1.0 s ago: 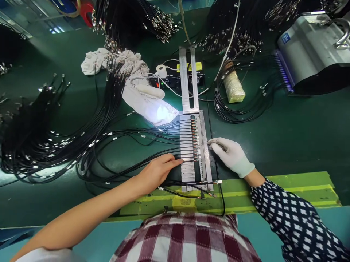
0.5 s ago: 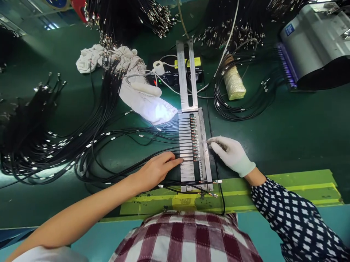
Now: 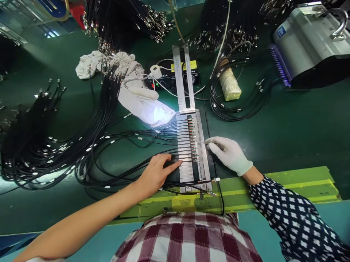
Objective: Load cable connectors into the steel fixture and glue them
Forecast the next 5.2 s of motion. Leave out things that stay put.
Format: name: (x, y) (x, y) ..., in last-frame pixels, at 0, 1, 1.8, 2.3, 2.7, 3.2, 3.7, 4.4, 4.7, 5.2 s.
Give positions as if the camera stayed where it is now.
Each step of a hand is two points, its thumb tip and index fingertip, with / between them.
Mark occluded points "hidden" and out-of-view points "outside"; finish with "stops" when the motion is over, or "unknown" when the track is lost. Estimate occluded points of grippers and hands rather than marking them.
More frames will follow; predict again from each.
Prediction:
black cable with metal connector: (183, 186) (183, 186) (183, 186) (183, 186) (183, 186) (172, 178) (177, 174) (178, 172) stops
left hand: (163, 165)/(177, 161) (172, 173)/(178, 172) (164, 171)/(179, 164) (168, 168)/(179, 166) (167, 173)/(178, 166) (170, 172)/(174, 171) (170, 171)/(178, 168) (172, 172)/(179, 169) (172, 172)/(179, 170) (173, 172)/(181, 170)

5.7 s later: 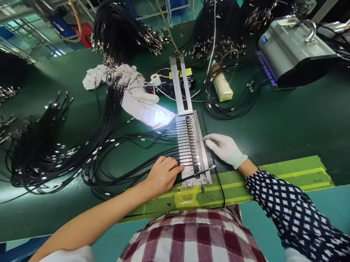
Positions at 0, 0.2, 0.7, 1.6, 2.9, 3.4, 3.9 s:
black cable with metal connector: (190, 177) (190, 177) (184, 176) (191, 173) (180, 175) stops
left hand: (172, 169)/(181, 166) (184, 165)/(192, 163) (173, 179)/(175, 179) (172, 170)/(180, 168) (166, 178)/(176, 174) (169, 177)/(179, 173) (183, 183)/(192, 172)
right hand: (203, 140)/(198, 140) (203, 142)/(199, 141) (204, 161)/(200, 163) (206, 151)/(202, 154) (209, 146)/(205, 144) stops

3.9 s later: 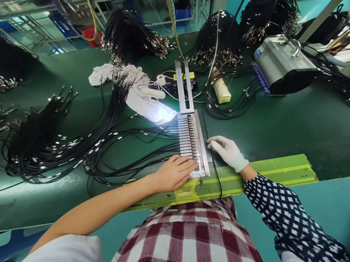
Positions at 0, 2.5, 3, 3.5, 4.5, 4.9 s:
tape-wrapped cylindrical cover: (221, 88) (240, 166) (215, 137) (225, 98) stops
black glue syringe with air hose: hidden outside outside outside (218, 119) (216, 119)
left hand: (183, 175)/(191, 166) (191, 187)/(223, 181) (203, 143)/(208, 120) (213, 112)/(211, 99) (174, 119)/(174, 117) (174, 119)/(174, 117)
right hand: (206, 141)/(203, 143) outside/(278, 129) outside/(336, 116) (349, 27)/outside (196, 122)/(197, 116) (195, 122)/(195, 116)

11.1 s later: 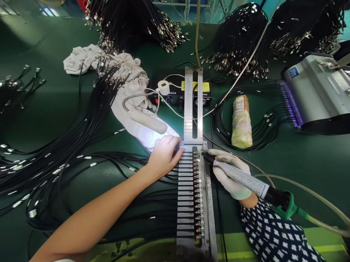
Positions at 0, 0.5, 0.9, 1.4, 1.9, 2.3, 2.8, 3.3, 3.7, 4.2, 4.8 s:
black glue syringe with air hose: (248, 180) (248, 185) (249, 186) (251, 186) (248, 184) (251, 194) (251, 192) (251, 193) (254, 197) (252, 199) (253, 202)
right hand: (209, 166)/(212, 161) (208, 169)/(210, 165) (209, 170)/(211, 166) (209, 171)/(211, 167) (208, 169)/(211, 165) (209, 177)/(211, 173) (208, 176)/(211, 172) (208, 175)/(211, 172) (209, 178)/(213, 172) (207, 180)/(210, 176) (209, 182)/(211, 178)

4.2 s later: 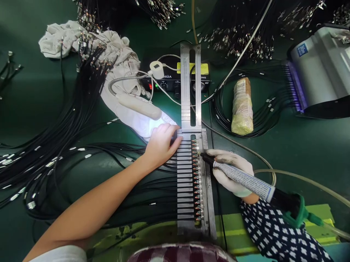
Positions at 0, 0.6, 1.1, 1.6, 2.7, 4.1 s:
black glue syringe with air hose: (252, 183) (253, 185) (252, 182) (254, 192) (256, 195) (258, 201)
right hand: (207, 167)/(209, 163) (208, 169)/(211, 165) (208, 166)/(211, 162) (208, 173)/(211, 170) (209, 175)/(211, 172) (210, 180)/(212, 176)

